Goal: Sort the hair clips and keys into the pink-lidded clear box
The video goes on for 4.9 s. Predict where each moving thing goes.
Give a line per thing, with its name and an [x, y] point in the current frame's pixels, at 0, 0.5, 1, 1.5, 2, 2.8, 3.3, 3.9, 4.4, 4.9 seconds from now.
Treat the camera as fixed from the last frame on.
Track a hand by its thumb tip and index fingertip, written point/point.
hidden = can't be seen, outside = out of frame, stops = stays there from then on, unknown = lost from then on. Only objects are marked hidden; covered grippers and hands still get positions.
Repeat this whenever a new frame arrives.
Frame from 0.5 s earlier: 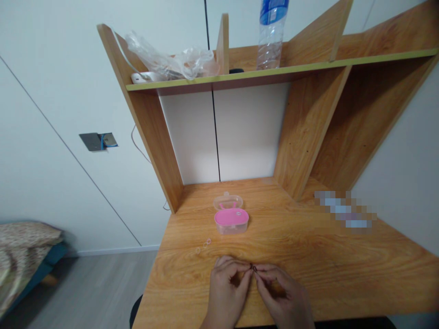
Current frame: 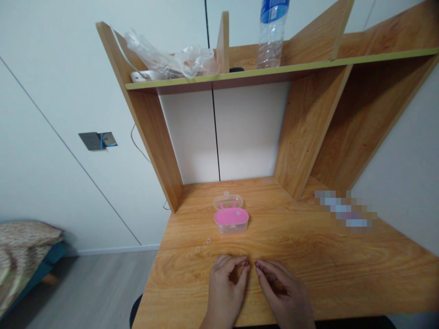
left hand: [246, 267]/[250, 263] [247, 270]/[250, 270] [248, 273]/[250, 272] [248, 271]/[251, 263] [246, 273]/[252, 260] [249, 273]/[252, 260] [248, 271]/[253, 263] [248, 270]/[254, 266] [248, 270]/[254, 267] [249, 270]/[252, 271]
right hand: [260, 271]/[256, 267] [258, 272]/[256, 271] [255, 275]/[258, 277] [260, 271]/[254, 268] [257, 271]/[252, 268] [259, 270]/[249, 268] [259, 272]/[249, 262] [257, 270]/[250, 264] [259, 269]/[251, 266] [258, 273]/[248, 262]

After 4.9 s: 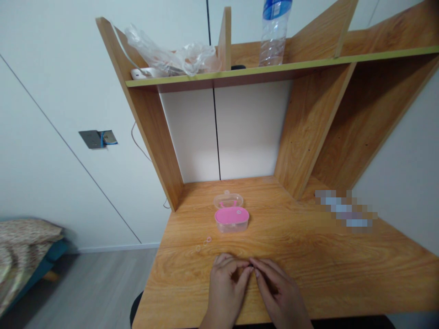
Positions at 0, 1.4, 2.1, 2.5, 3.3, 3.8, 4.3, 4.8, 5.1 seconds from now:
small black hair ties: [252, 265] [253, 265] [221, 215] stops
left hand: [249, 269]/[252, 270] [250, 268]/[254, 273] [221, 214]/[222, 218] [224, 210]/[223, 215] [208, 237]/[209, 240] [204, 248]/[207, 247] [206, 252]/[209, 256] [195, 247]/[196, 246] [196, 247]/[200, 249]
right hand: [258, 272]/[248, 261] [260, 268]/[256, 270] [264, 270]/[257, 268] [265, 270]/[257, 270] [261, 271]/[255, 271] stops

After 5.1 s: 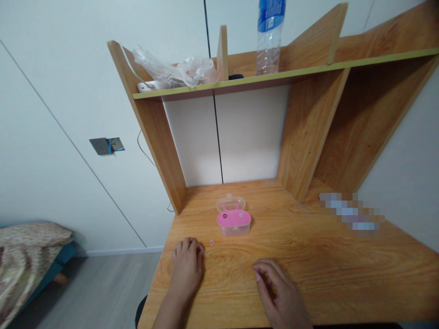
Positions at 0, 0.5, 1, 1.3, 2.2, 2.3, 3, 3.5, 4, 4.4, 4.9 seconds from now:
small pale yellow hair ties: [201, 250] [246, 272] [249, 275] stops
left hand: [199, 250]/[203, 252] [239, 268]/[240, 272] [247, 272]/[247, 275] [247, 272]/[250, 271] [254, 278]/[257, 273] [254, 278]/[257, 275] [246, 272]/[247, 273] [248, 273]/[250, 272] [248, 276]/[254, 272] stops
right hand: [260, 277]/[255, 273] [254, 279]/[249, 272] [252, 279]/[247, 277] [253, 277]/[249, 276] [257, 275]/[250, 270] [257, 275]/[251, 270] [258, 272]/[258, 272] [260, 274]/[260, 275] [255, 275]/[250, 270] [254, 275]/[249, 269] [256, 273]/[246, 266]

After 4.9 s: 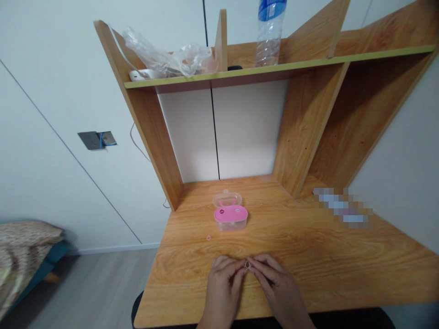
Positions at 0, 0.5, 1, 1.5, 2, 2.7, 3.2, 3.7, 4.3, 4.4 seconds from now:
left hand: [245, 269]/[251, 263] [246, 268]/[250, 266] [244, 267]/[247, 274] [244, 266]/[249, 275] [245, 268]/[249, 277] [245, 268]/[249, 273] [244, 267]/[247, 276] [245, 268]/[249, 264] [247, 270]/[250, 269] [246, 269]/[249, 269]
right hand: [253, 267]/[243, 260] [254, 270]/[240, 260] [250, 273]/[242, 263] [251, 272]/[242, 262] [251, 274]/[245, 264] stops

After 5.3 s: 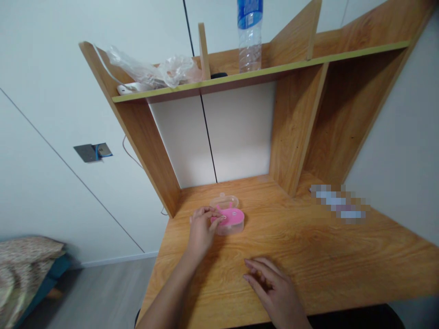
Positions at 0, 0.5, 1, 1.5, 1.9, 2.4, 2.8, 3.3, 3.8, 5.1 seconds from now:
small pink hair ties: [206, 243] [206, 243] [207, 241] [241, 267] [246, 270] [245, 270] [247, 269] stops
left hand: [221, 216]/[222, 217] [222, 211]/[223, 211] [207, 242]/[207, 238] [238, 261]/[237, 262] [246, 267]/[244, 265] [244, 266]/[245, 264] [245, 267]/[246, 266] [243, 265]/[243, 263] [243, 264]/[244, 262] [242, 264]/[240, 261]
right hand: [247, 274]/[245, 265] [249, 275]/[244, 266] [249, 275]/[244, 267] [247, 276]/[242, 267] [248, 272]/[243, 268] [247, 271]/[245, 271] [248, 271]/[246, 272] [248, 272]/[251, 272] [247, 272]/[254, 275] [250, 270]/[250, 270]

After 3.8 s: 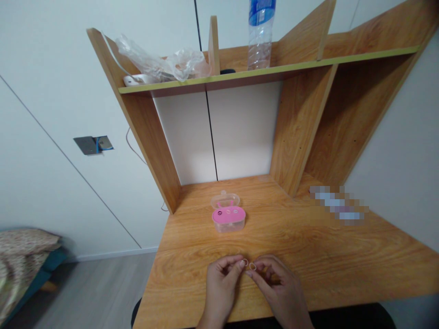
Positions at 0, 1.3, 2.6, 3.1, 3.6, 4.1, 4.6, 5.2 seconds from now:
left hand: [245, 261]/[245, 259] [244, 261]/[241, 258] [248, 265]/[243, 257] [249, 266]/[244, 254] [244, 264]/[237, 245] [245, 266]/[238, 244] [245, 263]/[241, 249] [245, 263]/[247, 267]
right hand: [249, 269]/[255, 272] [252, 267]/[251, 266] [250, 266]/[248, 266] [251, 267]/[243, 262] [250, 269]/[238, 261] [248, 269]/[242, 267] [247, 270]/[241, 264] [251, 269]/[246, 264]

